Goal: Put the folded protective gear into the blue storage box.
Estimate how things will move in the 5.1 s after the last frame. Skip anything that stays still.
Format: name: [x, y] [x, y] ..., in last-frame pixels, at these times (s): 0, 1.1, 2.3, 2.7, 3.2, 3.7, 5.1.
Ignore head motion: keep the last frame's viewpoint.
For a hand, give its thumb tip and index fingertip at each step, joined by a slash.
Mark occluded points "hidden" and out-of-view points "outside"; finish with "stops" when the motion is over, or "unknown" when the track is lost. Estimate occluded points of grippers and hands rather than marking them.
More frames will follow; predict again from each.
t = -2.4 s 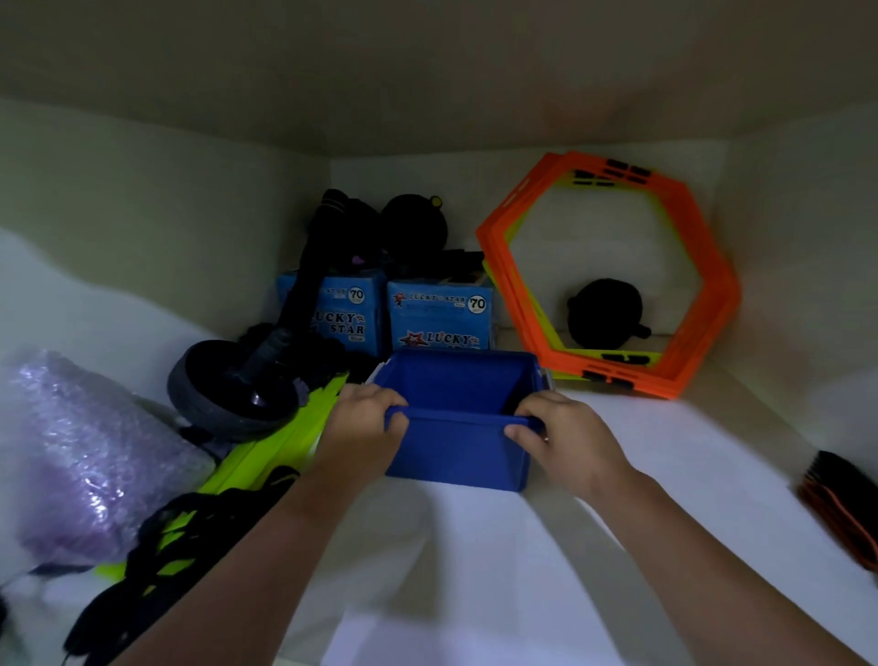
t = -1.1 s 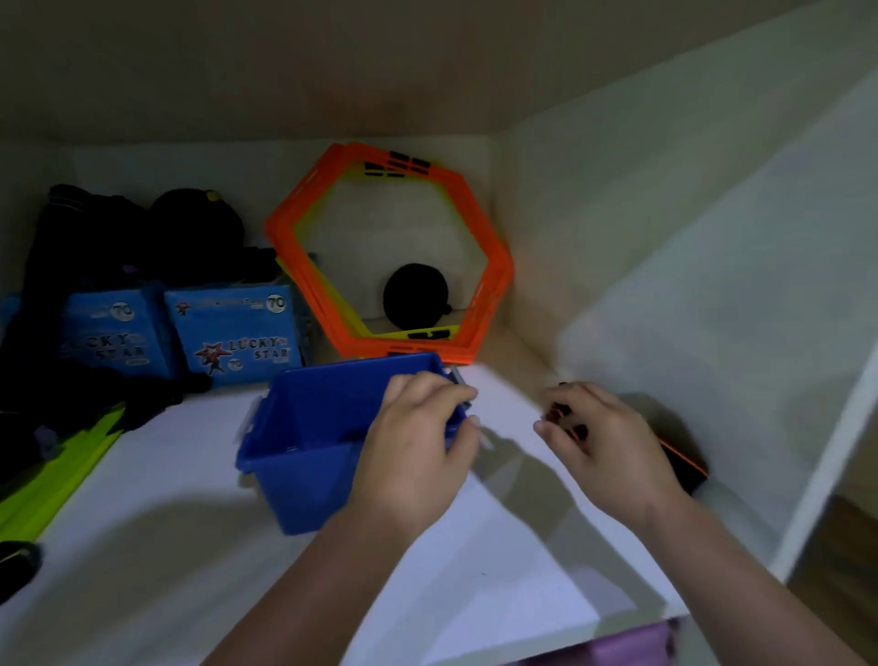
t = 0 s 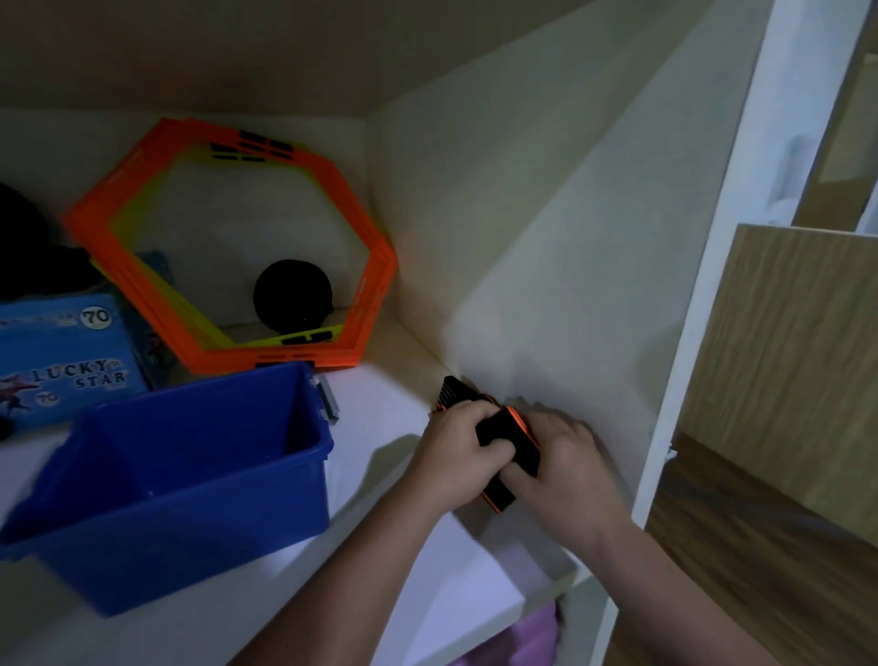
blue plastic storage box: [185, 483] [211, 496] [187, 475] [185, 492] stops
black wrist wrap with orange edges: [494, 437] [209, 409] [168, 529] hidden hidden hidden [172, 511]
black wrist wrap with orange edges: [448, 424] [448, 424] [448, 424] [448, 424] [448, 424] [448, 424] [463, 360]
left hand: [503, 448]/[512, 432] outside outside outside/[7, 527] [28, 468]/[40, 479] [363, 353]/[362, 360] [443, 363]/[455, 354]
right hand: [507, 459]/[507, 434] [174, 410]/[161, 414] [144, 509]/[198, 491] [245, 472]/[221, 487] [255, 428]/[234, 424] [462, 371]/[439, 350] [479, 367]/[472, 358]

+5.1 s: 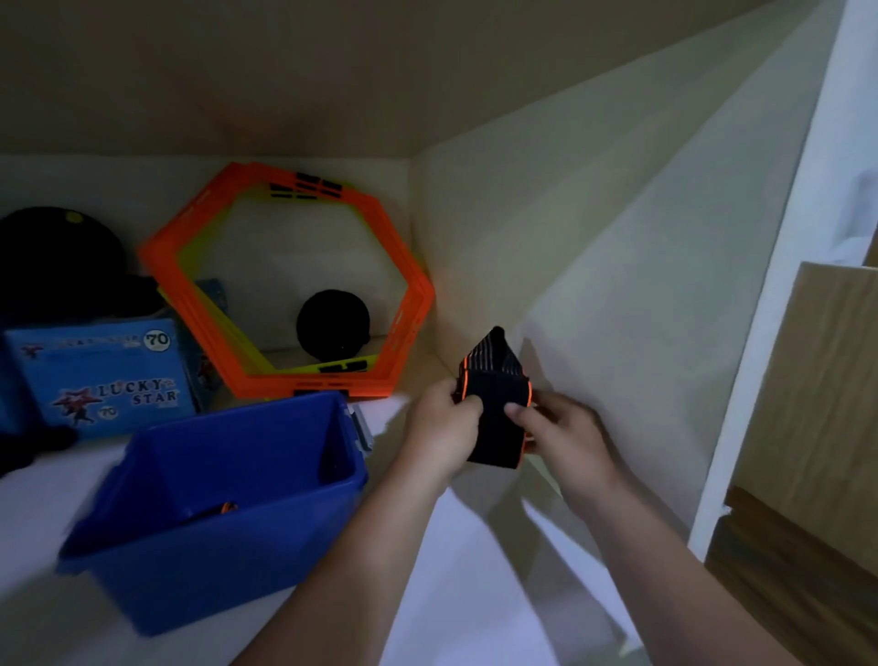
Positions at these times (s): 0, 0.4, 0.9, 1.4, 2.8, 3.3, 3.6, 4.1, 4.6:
blue plastic storage box: [224, 508] [224, 508] [240, 515] [231, 524] [204, 537] [191, 586] outside [86, 518] [86, 518]
black wrist wrap with orange edges: [495, 405] [347, 383] [196, 417] [231, 466] [199, 543] [199, 543] [199, 543] [199, 543] hidden
left hand: [474, 405]/[488, 397] [337, 376]/[341, 371] [96, 502]/[80, 493] [75, 572]/[55, 553] [92, 529]/[89, 512] [106, 611]/[96, 587] outside/[70, 645] [81, 614]/[74, 576] outside
right hand: [512, 411]/[505, 400] [383, 385]/[374, 378] [255, 411]/[245, 399] [281, 434]/[274, 433] [348, 505]/[351, 464] [373, 525]/[369, 492] [396, 581]/[391, 533] [390, 525]/[399, 459] [322, 201]/[343, 104]

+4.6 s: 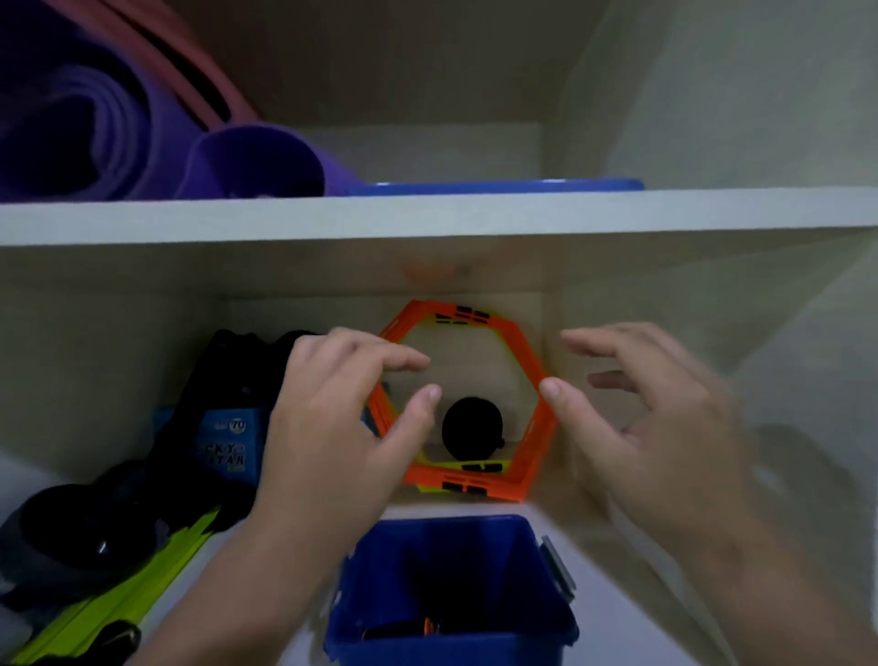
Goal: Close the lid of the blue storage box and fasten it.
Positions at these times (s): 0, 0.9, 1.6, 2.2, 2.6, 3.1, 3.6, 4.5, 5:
blue box lid with handle: [494, 185] [506, 184] [508, 175] [523, 140] [498, 341] [452, 493] [444, 564] [462, 576] [459, 568]
left hand: [431, 389]/[423, 370] [411, 166]/[396, 193] [378, 179]/[383, 167] [356, 252]/[350, 216] [346, 491]/[325, 472] [338, 627]/[343, 593] [346, 643]/[354, 620] [437, 594]/[433, 559] [547, 598]/[510, 528]
right hand: [555, 383]/[562, 341] [595, 177]/[608, 200] [622, 168]/[626, 180] [692, 239]/[719, 217] [662, 488]/[695, 459] [579, 609]/[593, 590] [547, 639]/[549, 623] [606, 567]/[592, 568] [543, 546]/[530, 559]

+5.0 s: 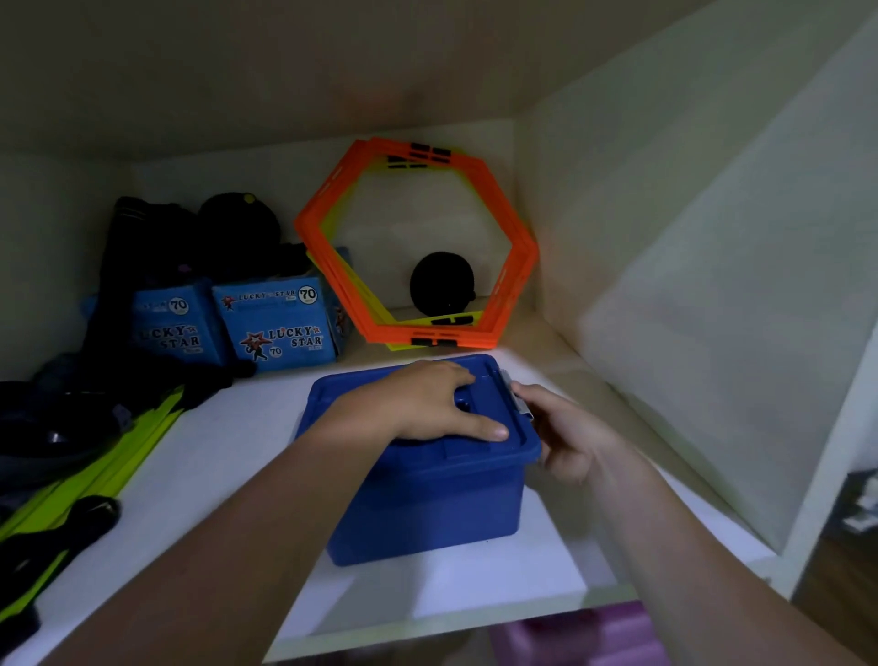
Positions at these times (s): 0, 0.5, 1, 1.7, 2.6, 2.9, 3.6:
blue plastic storage box: [423, 483] [423, 483] [423, 483] [423, 483] [423, 483] [422, 487] [344, 452]
blue box lid with handle: [418, 415] [420, 417] [400, 423] [393, 424] [395, 425] [397, 425] [316, 396]
left hand: [508, 430]/[473, 372] [512, 430]/[476, 375] [279, 407]/[280, 412] [309, 419]/[327, 426] [342, 483]/[293, 404] [345, 490]/[301, 424] [265, 445]/[236, 418]
right hand: [506, 385]/[496, 399] [485, 392]/[489, 405] [386, 403]/[391, 369] [365, 448]/[369, 400] [476, 437]/[499, 366] [474, 473]/[487, 408] [376, 431]/[381, 394]

